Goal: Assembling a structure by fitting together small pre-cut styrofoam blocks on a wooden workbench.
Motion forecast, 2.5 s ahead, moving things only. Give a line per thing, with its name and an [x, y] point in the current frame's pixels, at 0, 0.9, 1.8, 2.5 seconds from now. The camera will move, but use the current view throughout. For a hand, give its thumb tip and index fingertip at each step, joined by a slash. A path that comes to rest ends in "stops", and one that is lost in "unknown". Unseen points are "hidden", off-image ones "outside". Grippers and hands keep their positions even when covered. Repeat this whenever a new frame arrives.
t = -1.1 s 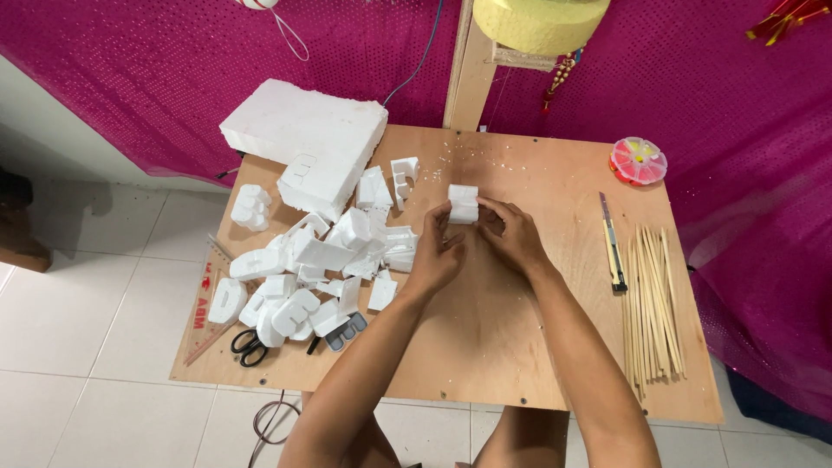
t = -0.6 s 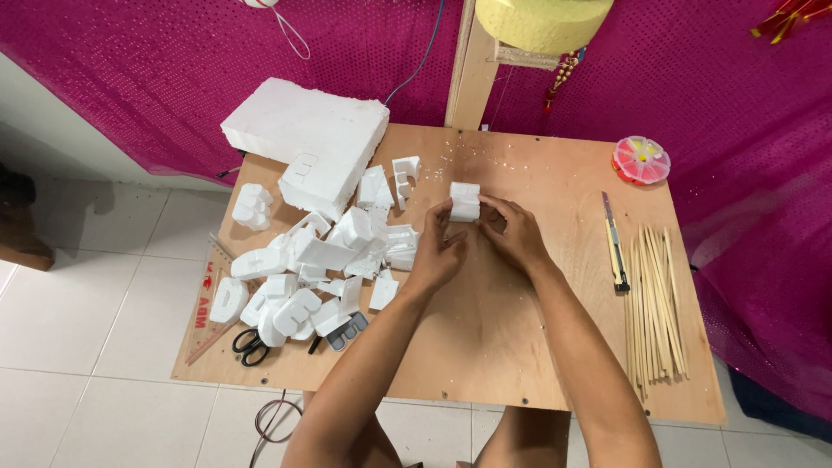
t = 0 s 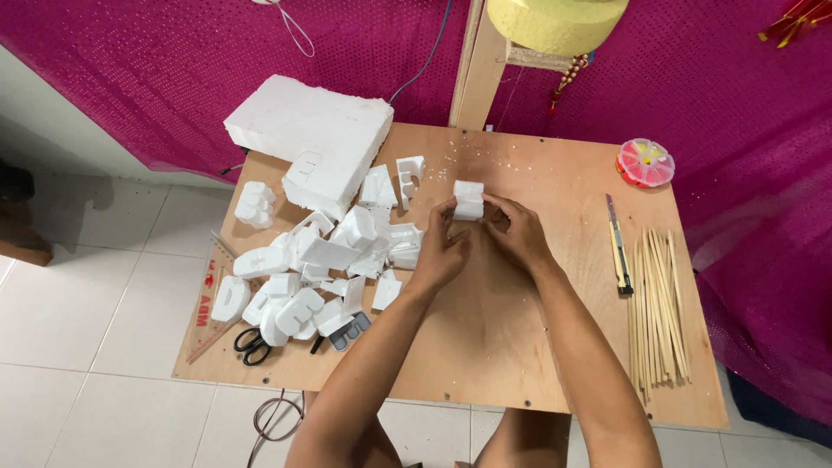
left hand: [469, 244]/[456, 206] [468, 238]/[456, 201] [468, 232]/[456, 196] [469, 223]/[457, 190]

